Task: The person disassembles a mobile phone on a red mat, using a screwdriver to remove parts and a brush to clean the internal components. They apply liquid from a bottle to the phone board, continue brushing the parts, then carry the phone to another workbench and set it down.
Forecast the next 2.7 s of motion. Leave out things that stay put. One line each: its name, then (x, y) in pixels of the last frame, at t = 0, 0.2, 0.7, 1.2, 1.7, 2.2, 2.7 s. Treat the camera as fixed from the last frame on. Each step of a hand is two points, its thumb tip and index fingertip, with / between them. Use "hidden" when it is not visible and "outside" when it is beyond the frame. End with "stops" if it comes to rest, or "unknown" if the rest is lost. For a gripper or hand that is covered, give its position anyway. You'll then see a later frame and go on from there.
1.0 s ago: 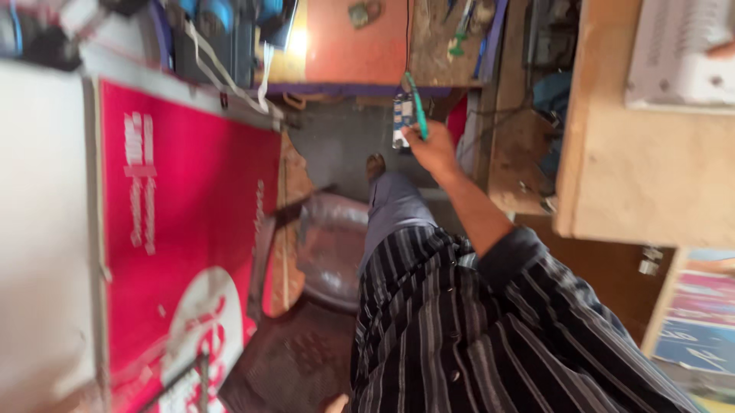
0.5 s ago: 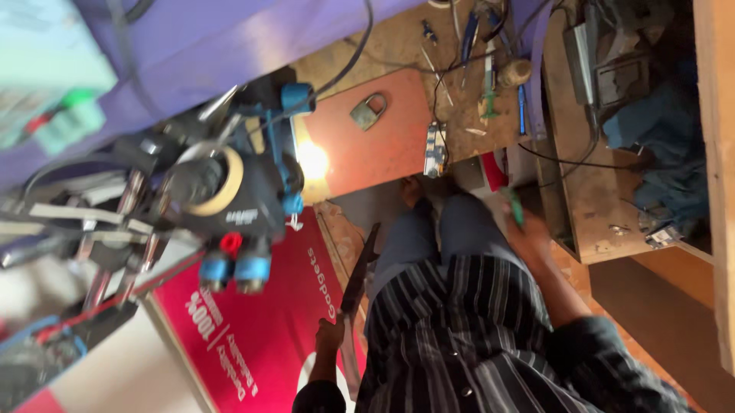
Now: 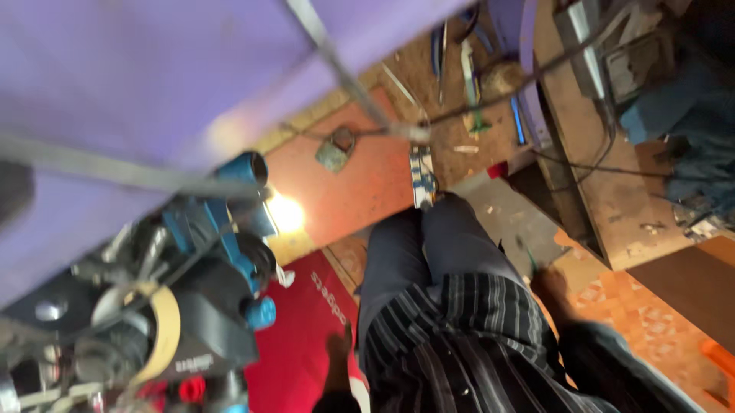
green toothbrush: (529, 257) (543, 282) (530, 216) (481, 151) (495, 22) (386, 105) (427, 69)
blue phone circuit board: (423, 177) (423, 177) (423, 177) (423, 177) (423, 138) (403, 160) (380, 166)
dark brown plastic chair: (363, 307) (359, 297) (352, 276) hidden hidden hidden hidden
left hand: (352, 298)/(346, 313) (365, 321)/(362, 340) (361, 267)/(364, 282) (384, 235)/(372, 230) (443, 141)/(415, 125) (409, 158)/(395, 137) (390, 163)/(375, 150)
right hand: (516, 264)/(521, 263) (520, 299)/(523, 298) (538, 210)/(537, 201) (465, 160)/(478, 139) (484, 38)/(496, 37) (411, 127)/(405, 102) (476, 54)/(491, 54)

